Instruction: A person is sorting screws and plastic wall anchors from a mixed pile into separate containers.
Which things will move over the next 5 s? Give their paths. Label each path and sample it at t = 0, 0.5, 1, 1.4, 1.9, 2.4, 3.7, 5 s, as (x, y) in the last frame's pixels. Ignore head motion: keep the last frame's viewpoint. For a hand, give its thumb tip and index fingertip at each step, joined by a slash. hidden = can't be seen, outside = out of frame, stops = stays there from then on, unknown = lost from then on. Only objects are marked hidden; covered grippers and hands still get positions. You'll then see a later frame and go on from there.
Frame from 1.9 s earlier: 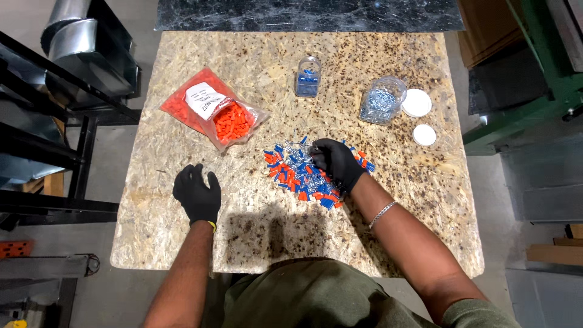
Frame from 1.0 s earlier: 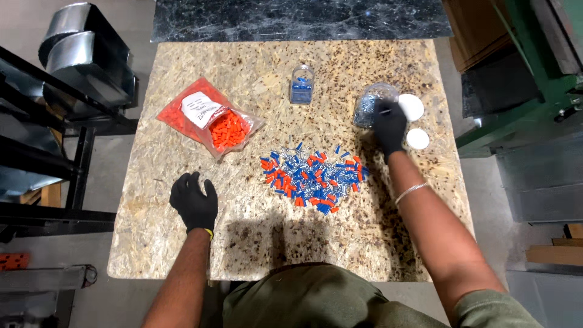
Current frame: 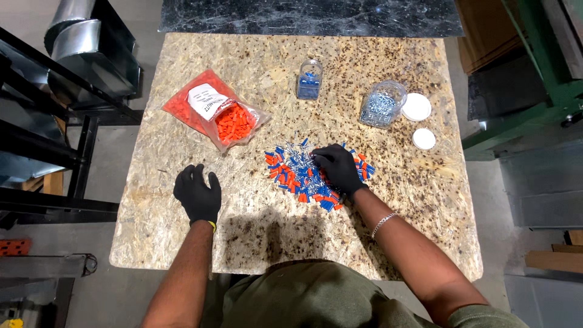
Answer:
right hand: (318, 157)/(313, 152) (377, 106)/(378, 108) (352, 128)/(349, 123) (305, 164)/(295, 155) (311, 163)/(311, 162) (316, 153)/(311, 149) (318, 167)/(319, 165) (364, 122)/(365, 114)

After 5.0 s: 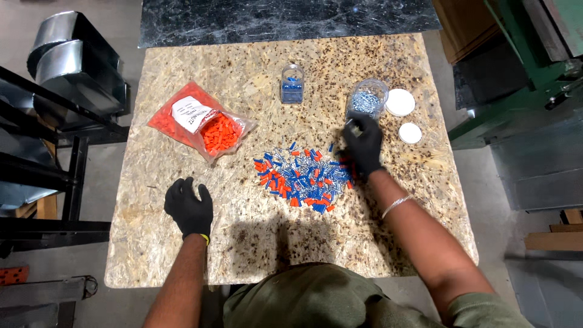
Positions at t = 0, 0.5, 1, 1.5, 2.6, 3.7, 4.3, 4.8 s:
right hand: (347, 123)/(347, 115) (326, 148)/(327, 140) (298, 170)/(303, 171) (320, 143)/(318, 143) (300, 157)/(299, 154) (310, 126)/(306, 130) (297, 148)/(298, 145) (315, 116)/(310, 119)

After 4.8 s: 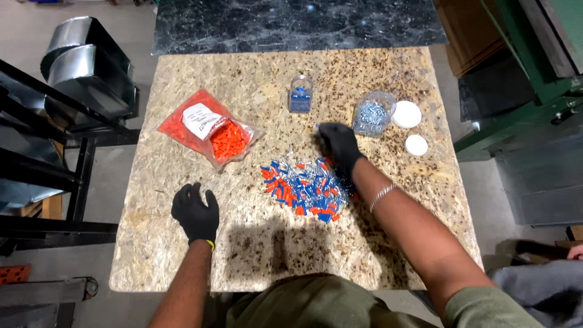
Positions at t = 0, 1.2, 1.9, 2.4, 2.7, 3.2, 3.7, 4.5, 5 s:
left hand: (208, 192)/(198, 184) (208, 192)/(199, 184) (208, 192)/(199, 184) (208, 192)/(198, 184) (211, 191)/(203, 185) (273, 174)/(275, 162) (274, 175)/(276, 167) (261, 151)/(268, 147) (264, 139)/(263, 129)
right hand: (322, 128)/(317, 130) (359, 167)/(360, 159) (303, 155)/(307, 157) (303, 135)/(302, 134) (345, 155)/(344, 154) (367, 174)/(378, 165) stops

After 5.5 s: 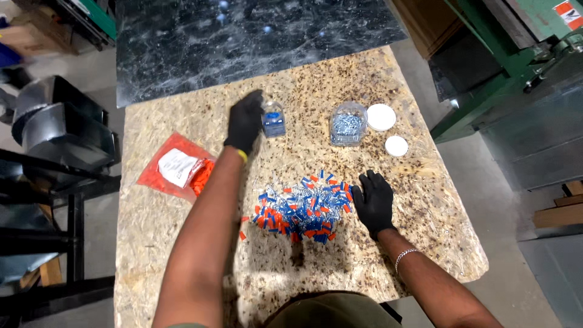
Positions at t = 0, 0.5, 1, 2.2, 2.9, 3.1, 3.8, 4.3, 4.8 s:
pile of mixed screws and wall anchors: (302, 208) (302, 208) (300, 205) (292, 181) stops
orange wall anchor: hidden hidden hidden hidden (262, 169) (262, 169) (258, 169) (255, 181) (257, 179)
left hand: (260, 103)/(263, 90) (266, 210)/(246, 200) (293, 201)/(270, 180) (289, 199)/(259, 171) (262, 184)/(258, 173) (258, 174)/(258, 161) (260, 172)/(256, 169) (258, 185)/(254, 182) (260, 181)/(257, 180)
right hand: (354, 186)/(362, 175) (338, 185)/(345, 170) (307, 190)/(314, 167) (301, 217)/(307, 174) (340, 191)/(351, 166) (353, 199)/(367, 175) (316, 209)/(317, 205) (310, 219)/(314, 216) (309, 203)/(315, 206)

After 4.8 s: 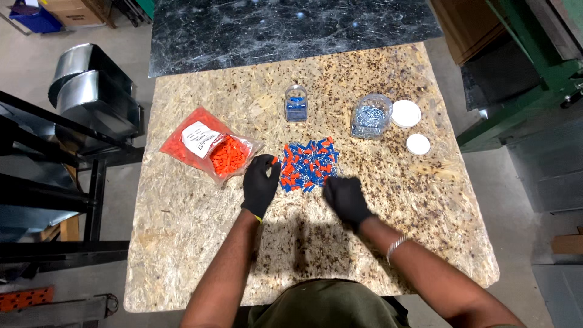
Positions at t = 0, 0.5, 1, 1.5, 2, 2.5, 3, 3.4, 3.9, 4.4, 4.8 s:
orange wall anchor: (275, 160) (286, 151) (248, 144) hidden hidden hidden hidden hidden hidden hidden hidden
orange wall anchor: hidden hidden hidden hidden hidden hidden hidden (288, 152) (274, 152) (257, 151) hidden
left hand: (277, 162)/(275, 161) (286, 154)/(283, 151) (248, 147)/(244, 142) (285, 155)/(293, 149) (281, 156)/(289, 144) (292, 121)/(288, 105) (281, 119)/(287, 122) (282, 154)/(282, 152) (285, 153)/(279, 148) (255, 154)/(253, 148) (264, 163)/(261, 158)
right hand: (323, 190)/(329, 195) (361, 173)/(365, 163) (370, 197)/(383, 181) stops

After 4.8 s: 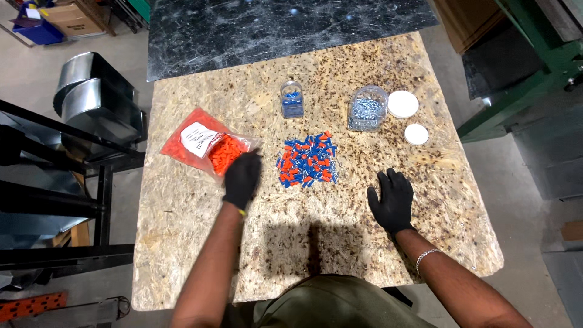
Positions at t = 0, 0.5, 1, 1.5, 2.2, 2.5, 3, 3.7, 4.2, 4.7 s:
left hand: (261, 159)/(259, 155) (277, 155)/(280, 156) (279, 148)/(278, 150) (369, 98)/(366, 97) (276, 161)/(276, 160) (278, 163)/(277, 162) (300, 145)/(293, 140) (311, 107)/(310, 116) (307, 156)/(308, 155) (294, 125)/(297, 127)

